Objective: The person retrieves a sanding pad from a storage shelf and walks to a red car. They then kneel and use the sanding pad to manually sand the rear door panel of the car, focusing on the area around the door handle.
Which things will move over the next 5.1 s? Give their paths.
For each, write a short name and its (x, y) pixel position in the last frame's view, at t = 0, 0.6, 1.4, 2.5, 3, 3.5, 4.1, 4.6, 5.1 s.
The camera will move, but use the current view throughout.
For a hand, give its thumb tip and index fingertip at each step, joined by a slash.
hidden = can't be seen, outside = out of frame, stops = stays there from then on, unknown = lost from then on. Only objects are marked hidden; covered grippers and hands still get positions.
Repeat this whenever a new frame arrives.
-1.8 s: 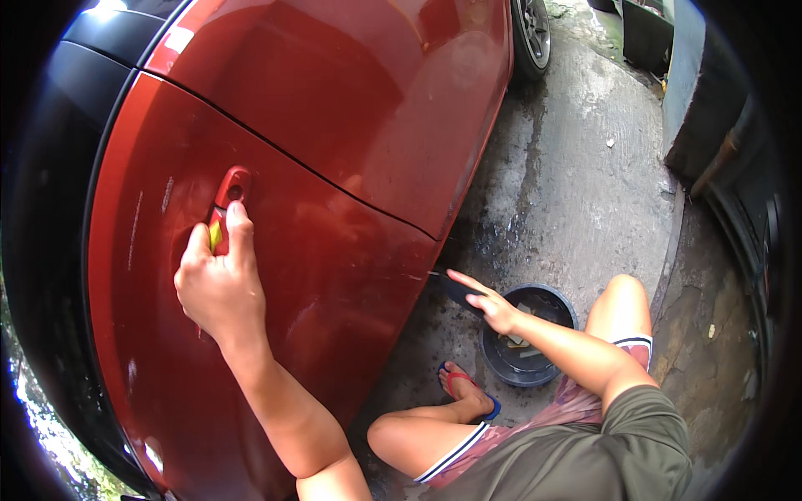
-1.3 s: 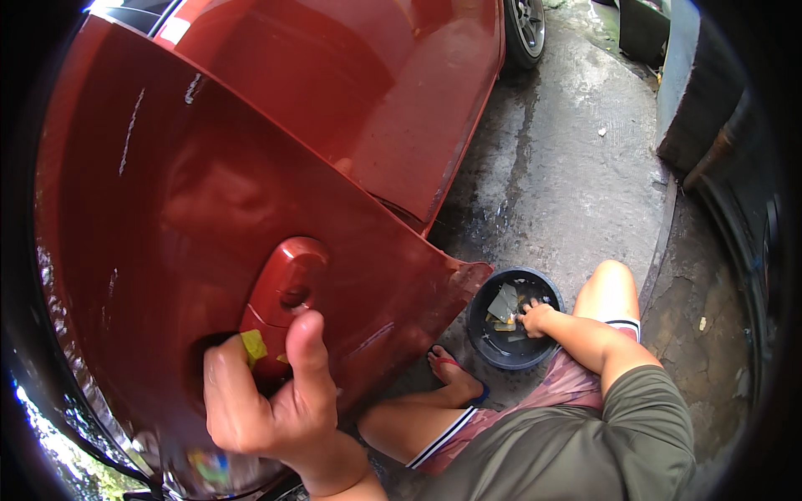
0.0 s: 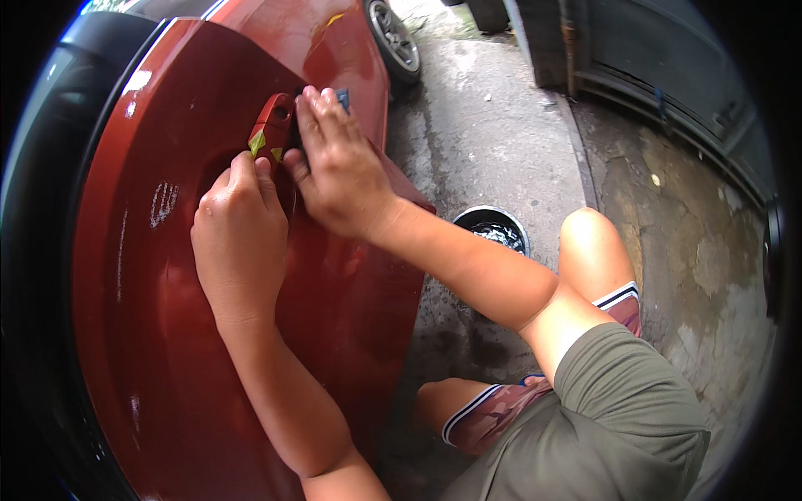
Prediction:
red car front door: (188, 351) (198, 359) (197, 371) (199, 366) (203, 360) (205, 349) (202, 351) (208, 369) (225, 369)
dark sanding pad: (328, 125) (320, 191) (318, 199) (314, 163) (318, 170) (312, 172) (327, 182) (306, 193) (315, 182)
left hand: (260, 162)/(252, 174) (254, 164)/(251, 180) (246, 168)/(242, 170) (235, 174)/(230, 172) (239, 172)/(233, 173) (239, 172)/(235, 173) (237, 169)/(237, 173) (256, 156)/(255, 163) (266, 169)/(264, 178)
right hand: (288, 169)/(306, 108) (290, 229)/(301, 163) (305, 222)/(299, 155) (352, 184)/(289, 183) (359, 188)/(291, 186) (349, 200)/(283, 189) (328, 211)/(293, 158) (297, 216)/(299, 144) (301, 214)/(310, 146)

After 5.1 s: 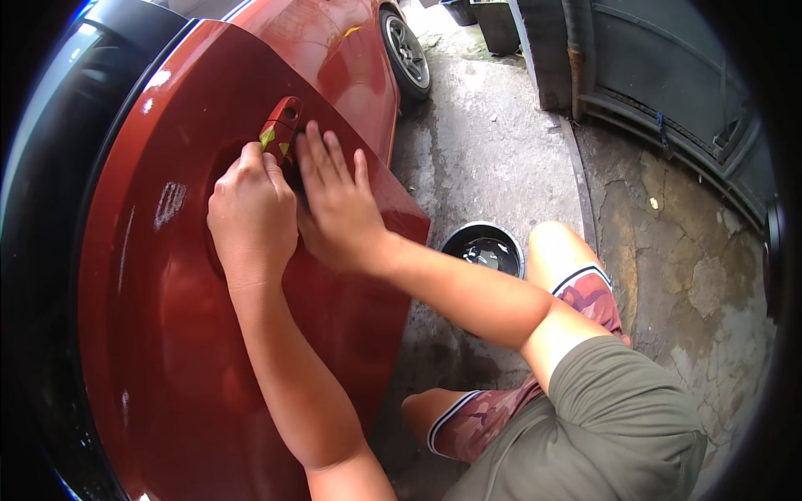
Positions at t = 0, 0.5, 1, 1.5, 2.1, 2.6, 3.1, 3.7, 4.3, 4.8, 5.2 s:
red car front door: (200, 332) (197, 329) (202, 326) (207, 326) (183, 384) (212, 393) (229, 380) (259, 387) (258, 378) (258, 362) (231, 387)
dark sanding pad: (308, 173) (315, 184) (321, 183) (317, 187) hidden hidden hidden (396, 162) (384, 185) (390, 160) (458, 224)
left hand: (263, 153)/(262, 162) (260, 155)/(257, 165) (262, 163)/(260, 167) (259, 173)/(257, 173) (232, 208)/(226, 219) (335, 152)/(314, 149) (318, 183)/(314, 192) (334, 189)/(328, 201) (335, 187)/(326, 199) (337, 162)/(326, 177) (338, 158)/(322, 164)
right hand: (293, 201)/(307, 139) (311, 215)/(297, 155) (320, 219)/(292, 166) (328, 228)/(292, 185) (305, 251)/(271, 218) (347, 189)/(344, 136) (355, 180)/(364, 123) (358, 209)/(383, 137) (353, 235)/(368, 160) (355, 221)/(371, 148) (485, 268)/(468, 257)

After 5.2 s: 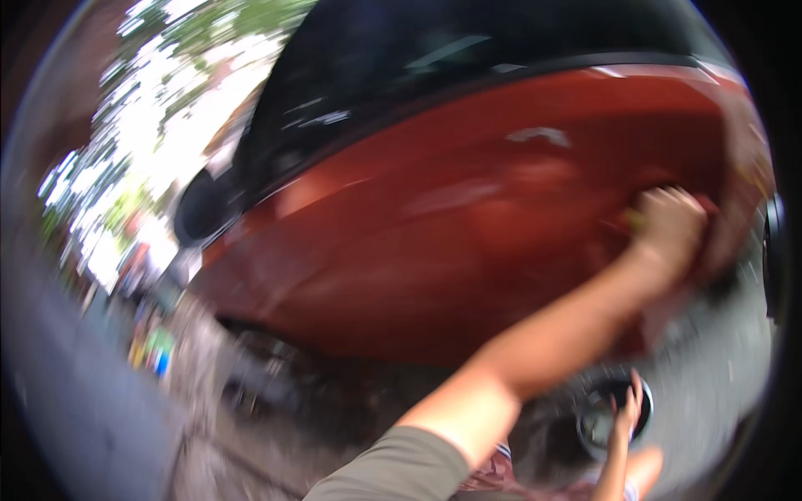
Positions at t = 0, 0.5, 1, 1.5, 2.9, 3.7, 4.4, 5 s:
red car front door: (489, 213) (452, 253) (580, 257) (582, 257) (585, 250) (593, 248) (624, 249) (612, 238)
dark sanding pad: (670, 341) (634, 404) (606, 440) (667, 301) (632, 292) (680, 265) (660, 294) (634, 376)
left hand: (683, 219)/(674, 210) (678, 277)/(665, 240) (679, 249)/(662, 242) (671, 244)/(662, 239) (661, 230)/(654, 224) (664, 238)/(658, 229) (676, 248)/(666, 232) (692, 252)/(681, 221)
right hand: (629, 391)/(634, 373) (590, 455)/(596, 443) (615, 426)/(622, 416) (658, 309)/(667, 281) (605, 296)/(635, 264) (640, 270)/(678, 244) (630, 297)/(669, 271) (622, 383)/(645, 356)

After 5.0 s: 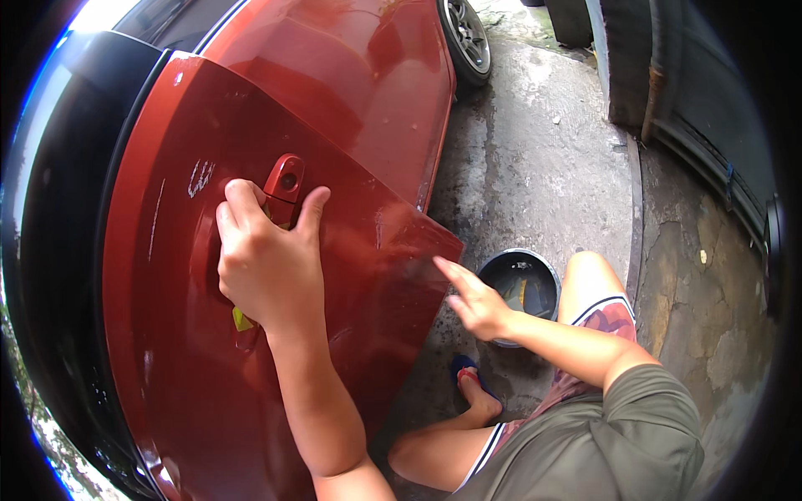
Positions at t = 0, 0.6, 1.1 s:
dark sanding pad: (451, 287) (504, 299) (353, 256)
left hand: (317, 192)/(259, 207) (380, 273)/(355, 221) (264, 231)/(256, 239)
right hand: (451, 300)/(440, 260) (493, 286)/(494, 270) (337, 295)/(327, 234)

